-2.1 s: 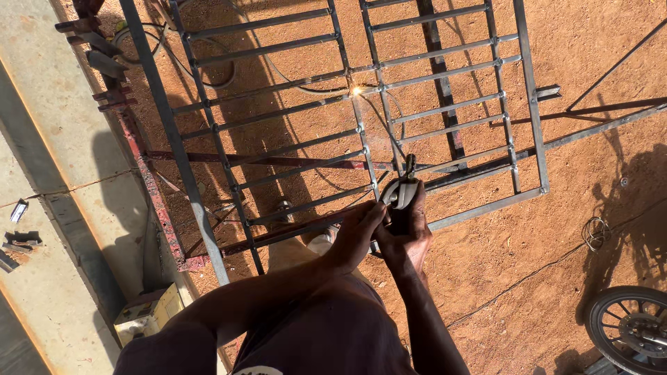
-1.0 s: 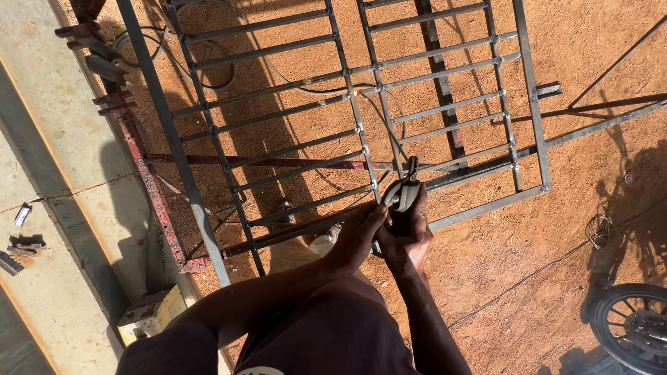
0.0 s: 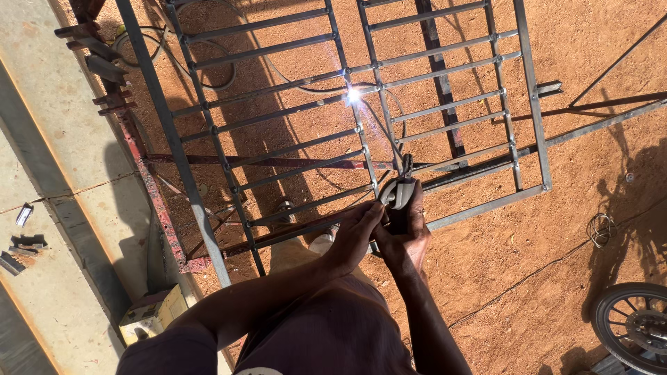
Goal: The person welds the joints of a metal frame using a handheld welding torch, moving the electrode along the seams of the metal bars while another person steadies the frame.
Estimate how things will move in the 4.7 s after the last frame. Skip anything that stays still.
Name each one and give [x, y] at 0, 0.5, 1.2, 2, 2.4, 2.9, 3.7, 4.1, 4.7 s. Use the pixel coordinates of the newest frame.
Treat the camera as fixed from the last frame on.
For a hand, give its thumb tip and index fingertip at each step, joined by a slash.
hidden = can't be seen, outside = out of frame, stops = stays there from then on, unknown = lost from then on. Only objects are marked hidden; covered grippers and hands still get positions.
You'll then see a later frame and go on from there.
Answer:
black welding electrode holder with rod: [401, 195] [406, 198] [401, 195] [428, 222] [428, 227] [426, 226] [432, 229] [432, 250] [429, 250]
left hand: [376, 206]/[384, 220] [381, 207]/[386, 223] [377, 206]/[384, 221] [404, 226]/[403, 245] [405, 231]/[406, 248] [404, 232]/[407, 244] [409, 234]/[408, 248] [410, 253]/[407, 271] [408, 253]/[410, 267]
right hand: [375, 216]/[422, 184] [376, 213]/[425, 185] [374, 214]/[420, 183] [395, 237]/[449, 214] [400, 237]/[451, 221] [395, 240]/[447, 220] [397, 245]/[452, 224] [399, 261]/[454, 248] [398, 265]/[451, 248]

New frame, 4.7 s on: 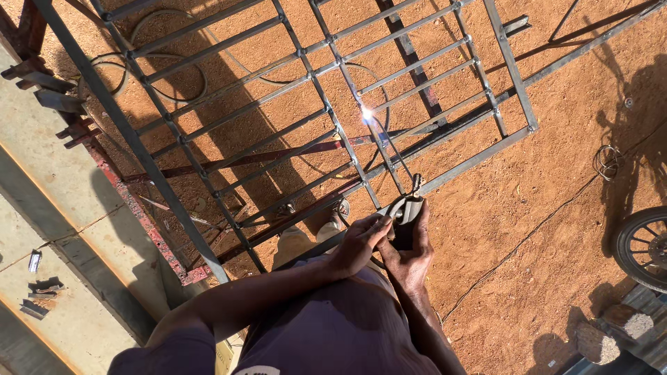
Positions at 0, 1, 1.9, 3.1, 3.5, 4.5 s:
black welding electrode holder with rod: [407, 213] [410, 213] [426, 237] [425, 254] [425, 253] [432, 278]
left hand: [386, 219]/[392, 233] [387, 217]/[391, 237] [406, 244]/[406, 260] [405, 259]/[404, 276] [404, 259]/[402, 275] [413, 283]/[407, 296]
right hand: [379, 234]/[429, 205] [378, 238]/[428, 205] [396, 255]/[446, 231] [394, 273]/[442, 247] [393, 271]/[442, 247] [399, 293]/[452, 275]

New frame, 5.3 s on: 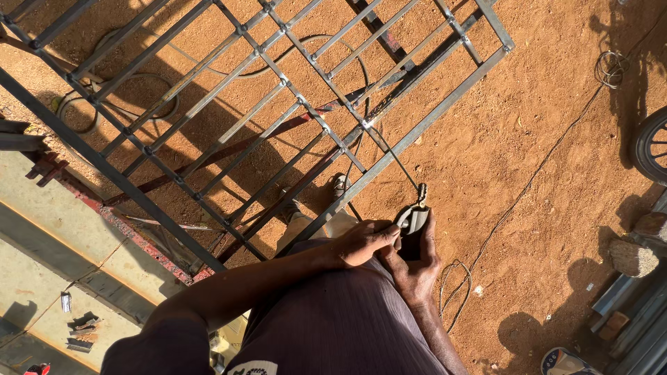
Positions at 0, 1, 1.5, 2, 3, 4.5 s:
black welding electrode holder with rod: [414, 222] [414, 221] [423, 228] [436, 216] [420, 212] [130, 317]
left hand: [397, 229]/[396, 248] [398, 229]/[398, 246] [405, 236]/[402, 253] [412, 230]/[417, 243] [413, 264]/[417, 255] [143, 350]/[168, 336]
right hand: [385, 245]/[433, 214] [384, 247]/[431, 214] [393, 246]/[440, 218] [405, 237]/[452, 200] [404, 238]/[431, 194] [123, 340]/[125, 303]

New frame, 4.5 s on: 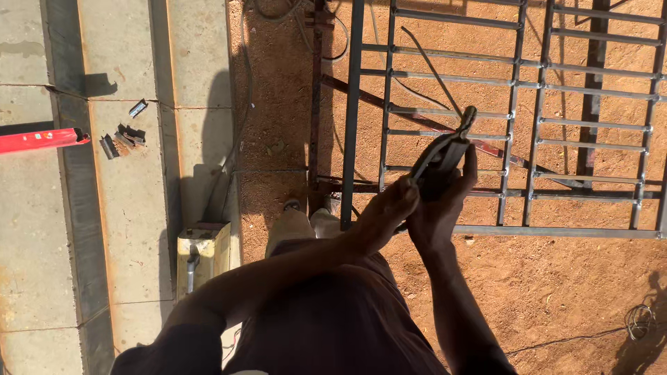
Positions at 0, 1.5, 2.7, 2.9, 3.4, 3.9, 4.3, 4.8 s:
black welding electrode holder with rod: [443, 161] [411, 110] [412, 113] [412, 113] [416, 121] [414, 131] stops
left hand: [417, 192]/[419, 199] [383, 127]/[396, 136] [383, 127]/[399, 134] [384, 128]/[399, 135] [390, 136]/[400, 148] [389, 145]/[401, 154] [387, 147]/[403, 152] [390, 146]/[406, 151]
right hand: [407, 172]/[472, 150] [387, 129]/[426, 94] [386, 130]/[425, 96] [387, 128]/[426, 94] [391, 137]/[431, 102] [390, 151]/[430, 115] stops

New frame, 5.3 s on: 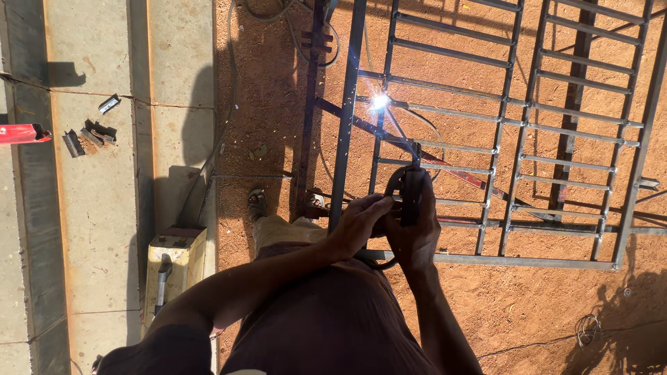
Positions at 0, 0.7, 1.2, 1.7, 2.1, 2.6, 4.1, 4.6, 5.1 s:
black welding electrode holder with rod: [412, 187] [431, 195] [406, 306] outside outside stops
left hand: [387, 199]/[400, 204] [398, 207]/[400, 226] [363, 316]/[368, 309] [263, 371]/[255, 369] [253, 368]/[248, 361] [259, 365]/[252, 370] stops
right hand: [389, 205]/[425, 176] [400, 207]/[447, 184] [375, 302]/[432, 312] [246, 370]/outside [239, 369]/outside [246, 361]/outside [241, 368]/outside stops

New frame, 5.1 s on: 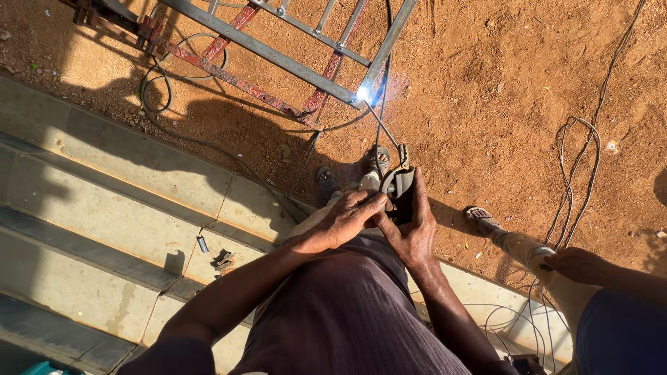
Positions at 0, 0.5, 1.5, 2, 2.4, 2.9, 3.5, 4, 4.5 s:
black welding electrode holder with rod: [400, 185] [404, 187] [405, 188] [435, 197] [426, 203] [436, 195] [444, 209] [407, 207] [406, 208]
left hand: [382, 197]/[389, 211] [384, 198]/[390, 210] [388, 198]/[393, 211] [402, 217]/[392, 219] [412, 217]/[400, 221] [421, 218]/[413, 226] [438, 227]/[419, 225] [402, 223]/[386, 223] [401, 224]/[390, 224]
right hand: [376, 211]/[421, 170] [378, 211]/[423, 170] [383, 211]/[428, 171] [407, 206]/[460, 185] [392, 214]/[448, 193] [413, 207]/[447, 187] [430, 220]/[450, 204] [392, 215]/[411, 206] [391, 215]/[411, 206]

